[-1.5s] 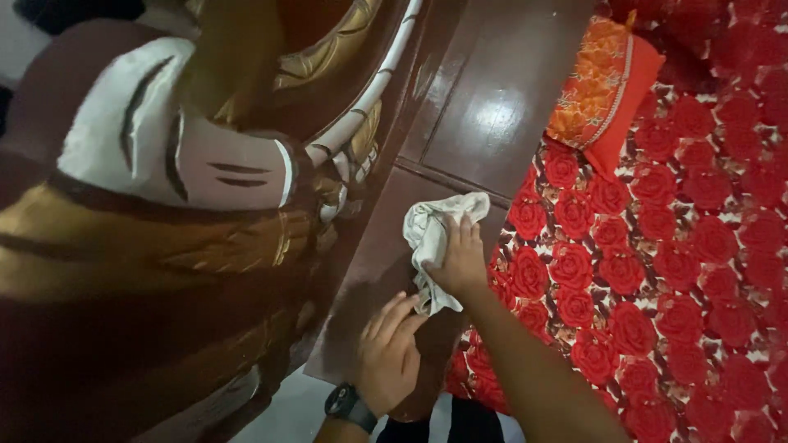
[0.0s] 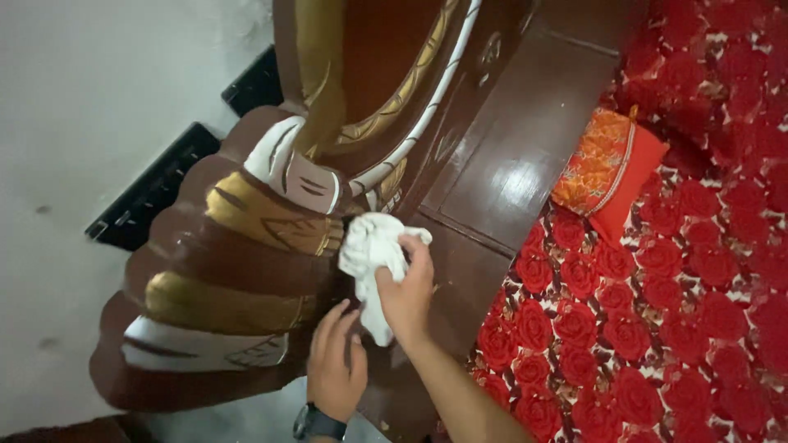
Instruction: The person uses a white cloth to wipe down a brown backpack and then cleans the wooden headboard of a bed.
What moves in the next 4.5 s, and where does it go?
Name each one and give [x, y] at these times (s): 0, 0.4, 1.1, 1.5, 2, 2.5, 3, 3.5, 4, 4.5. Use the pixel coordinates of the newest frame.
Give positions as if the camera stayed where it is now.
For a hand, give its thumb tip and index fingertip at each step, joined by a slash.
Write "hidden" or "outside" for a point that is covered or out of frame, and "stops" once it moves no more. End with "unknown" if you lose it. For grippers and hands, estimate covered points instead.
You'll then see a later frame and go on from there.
white cloth: [373, 262] [342, 291] [352, 352] [380, 343] [411, 341] [422, 335] [422, 335] [422, 335] [422, 335] hidden
left hand: [355, 340]/[354, 312] [322, 366]/[322, 351] [332, 379]/[322, 362] [363, 335]/[373, 323] [401, 301]/[398, 298] [508, 287]/[480, 322] [603, 395]/[566, 420] outside outside outside
right hand: [384, 269]/[404, 238] [332, 294]/[346, 254] [354, 355]/[374, 305] [377, 343]/[384, 303] [423, 301]/[422, 290] [549, 291]/[583, 323] [704, 442]/outside outside outside outside

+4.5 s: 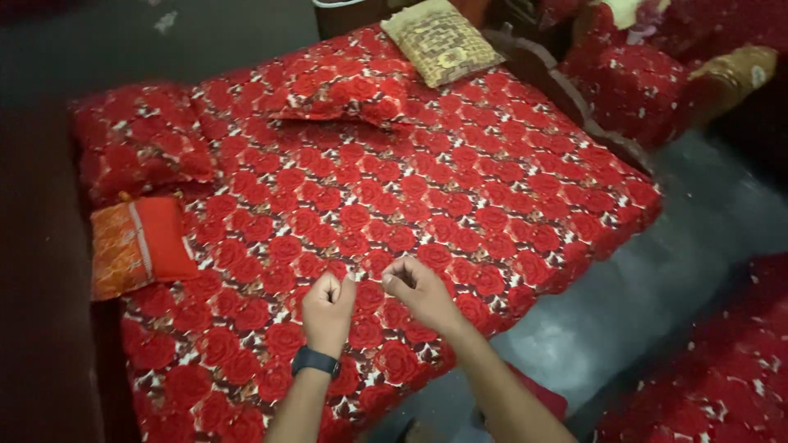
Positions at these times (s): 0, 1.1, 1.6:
left hand: [348, 278]/[332, 304] [373, 169]/[365, 165] [375, 138]/[366, 140]
right hand: [386, 278]/[385, 277] [424, 173]/[423, 178] [422, 153]/[421, 157]

